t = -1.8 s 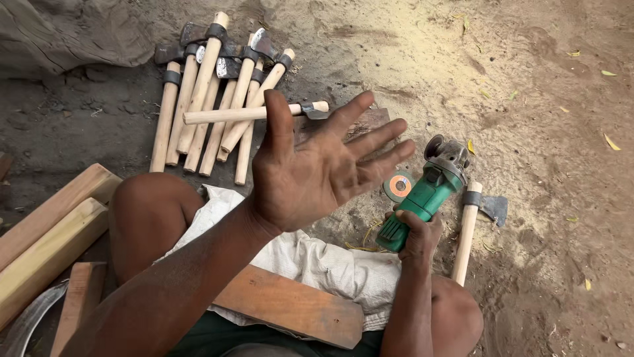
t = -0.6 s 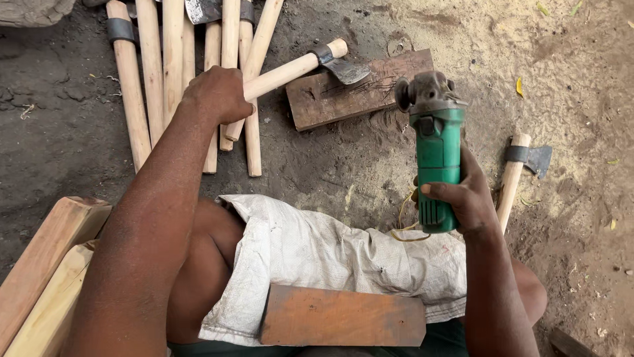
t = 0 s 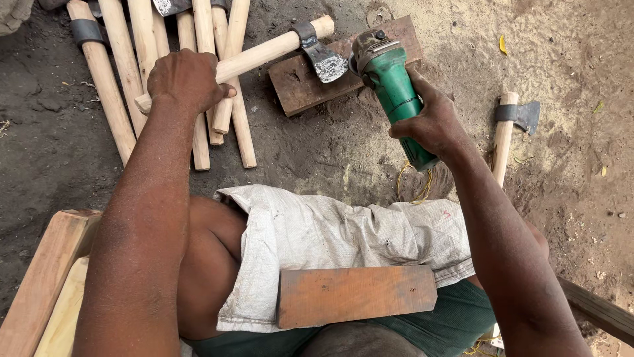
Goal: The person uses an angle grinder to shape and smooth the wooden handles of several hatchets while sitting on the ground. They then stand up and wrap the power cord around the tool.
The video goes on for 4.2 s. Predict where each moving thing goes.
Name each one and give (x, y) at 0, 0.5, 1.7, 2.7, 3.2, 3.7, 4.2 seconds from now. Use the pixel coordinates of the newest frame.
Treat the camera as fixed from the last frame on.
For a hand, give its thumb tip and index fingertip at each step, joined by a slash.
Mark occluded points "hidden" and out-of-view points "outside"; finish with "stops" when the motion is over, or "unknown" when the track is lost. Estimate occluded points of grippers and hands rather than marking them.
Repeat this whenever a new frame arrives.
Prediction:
green angle grinder: (394, 97) (386, 101) (382, 102) (415, 109) (376, 106) (373, 103) (383, 102)
wooden-handled hatchet with narrow blade: (243, 61) (247, 62) (247, 61) (327, 143) (320, 146) stops
left hand: (231, 96)/(206, 80) (234, 97)/(211, 81) (236, 98)/(210, 82) (299, 182)/(284, 162) (307, 177)/(286, 163) (300, 178)/(283, 163) (289, 180)/(283, 165)
right hand: (396, 135)/(413, 70) (385, 141)/(397, 74) (382, 144)/(396, 85) (403, 145)/(427, 97) (375, 146)/(396, 93) (371, 143)/(387, 92) (375, 137)/(394, 90)

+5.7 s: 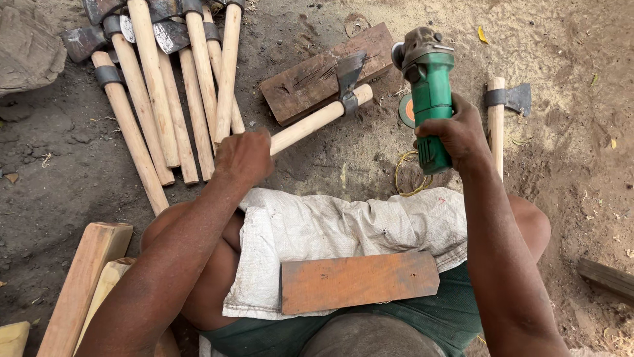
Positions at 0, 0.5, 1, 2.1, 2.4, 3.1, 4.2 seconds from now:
green angle grinder: (429, 99) (395, 119) (372, 129) (432, 124) (409, 110) (397, 117) (474, 115)
wooden-handled hatchet with narrow blade: (295, 132) (259, 89) (255, 90) (144, 83) stops
wooden-handled hatchet with wide dark blade: (496, 134) (496, 134) (496, 134) (496, 134) (496, 134) (482, 154) (309, 112)
left hand: (261, 159)/(256, 147) (225, 121)/(216, 111) (223, 124)/(213, 113) (183, 129)/(144, 104) (480, 141)/(487, 122) (516, 208)/(498, 194) (296, 166)/(266, 149)
right hand: (420, 135)/(429, 104) (397, 157)/(408, 120) (383, 172)/(391, 123) (420, 154)/(427, 131) (401, 151)/(412, 130) (394, 164)/(398, 131) (455, 140)/(458, 120)

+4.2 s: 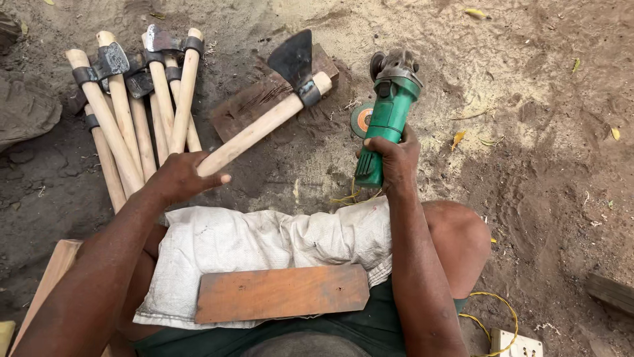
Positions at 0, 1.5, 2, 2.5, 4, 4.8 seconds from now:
green angle grinder: (388, 117) (317, 116) (303, 114) (306, 109) (321, 104) (327, 103)
wooden-handled hatchet with wide dark blade: (256, 132) (251, 149) stops
left hand: (228, 180)/(209, 167) (238, 163)/(223, 160) stops
right hand: (368, 143)/(379, 124) (311, 147)/(327, 108) (301, 145)/(318, 90) (306, 138)/(322, 87) (317, 132)/(331, 78) (320, 130)/(335, 80)

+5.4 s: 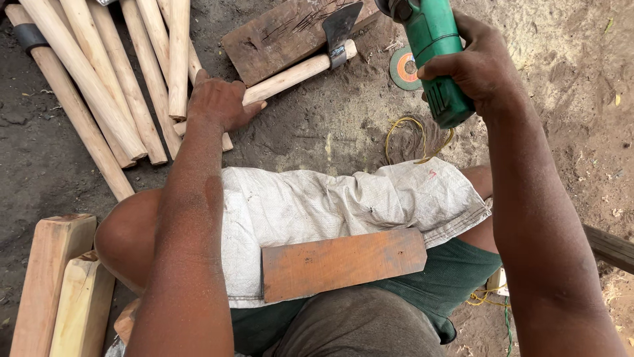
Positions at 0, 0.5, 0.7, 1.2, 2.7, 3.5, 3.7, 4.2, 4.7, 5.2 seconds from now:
green angle grinder: (432, 48) (393, 49) (410, 42) (399, 40) (406, 29) (451, 74) (441, 61) (373, 40) (354, 47) (374, 33)
wooden-handled hatchet with wide dark blade: (269, 87) (269, 87) (272, 85) (269, 86) (267, 85) (277, 92) (306, 114) (309, 114) (317, 106) (319, 108)
left hand: (261, 107)/(233, 102) (264, 106)/(234, 102) (267, 105)/(237, 99) (264, 105)/(235, 101) (264, 104)/(234, 97) (280, 112)/(250, 117) (305, 126)/(285, 150) (312, 124)/(297, 143) (316, 130)/(298, 124) (316, 134)/(300, 123)
right hand: (423, 77)/(440, 17) (396, 87)/(410, 15) (399, 78)/(418, 11) (392, 75)/(407, 8) (393, 61)/(411, 5) (441, 109)/(448, 67) (429, 103)/(444, 48) (371, 83)/(389, 17) (362, 86)/(372, 19) (367, 78)/(385, 26)

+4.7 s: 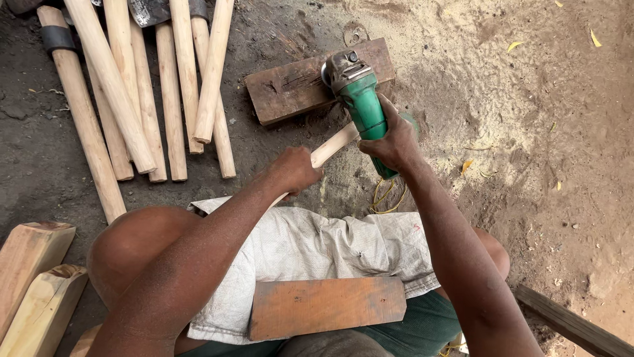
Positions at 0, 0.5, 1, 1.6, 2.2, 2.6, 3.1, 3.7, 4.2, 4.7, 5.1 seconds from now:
green angle grinder: (365, 111) (382, 103) (378, 105) (370, 109) (372, 110) (374, 110) (376, 104) (367, 108) (363, 113) (367, 109) (367, 120)
left hand: (319, 175)/(301, 167) (316, 178)/(302, 166) (312, 184)/(302, 172) (319, 172)/(311, 162) (313, 168)/(306, 159) (304, 180)/(297, 169) stops
right hand: (367, 145)/(383, 92) (371, 138)/(390, 99) (367, 137)/(386, 103) (363, 144)/(381, 107) (363, 144)/(380, 112) (362, 144)/(379, 117) (365, 137)/(383, 109) (362, 145)/(377, 112) (364, 151)/(377, 116) (365, 147)/(380, 115) (369, 156)/(385, 123)

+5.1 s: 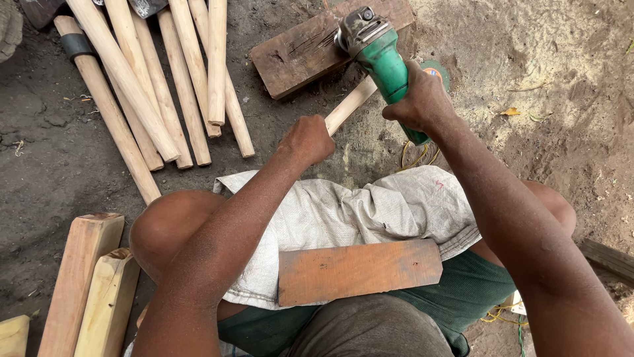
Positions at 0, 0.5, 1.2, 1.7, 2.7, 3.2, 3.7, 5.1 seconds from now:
green angle grinder: (384, 71) (396, 67) (387, 63) (385, 67) (392, 57) (408, 52) (386, 48) (393, 58)
right hand: (391, 112)/(406, 72) (393, 106)/(410, 74) (385, 104)/(404, 68) (383, 108)/(400, 71) (388, 92)/(407, 59) (399, 86)/(418, 59) (378, 85)/(397, 53) (391, 95)/(410, 66)

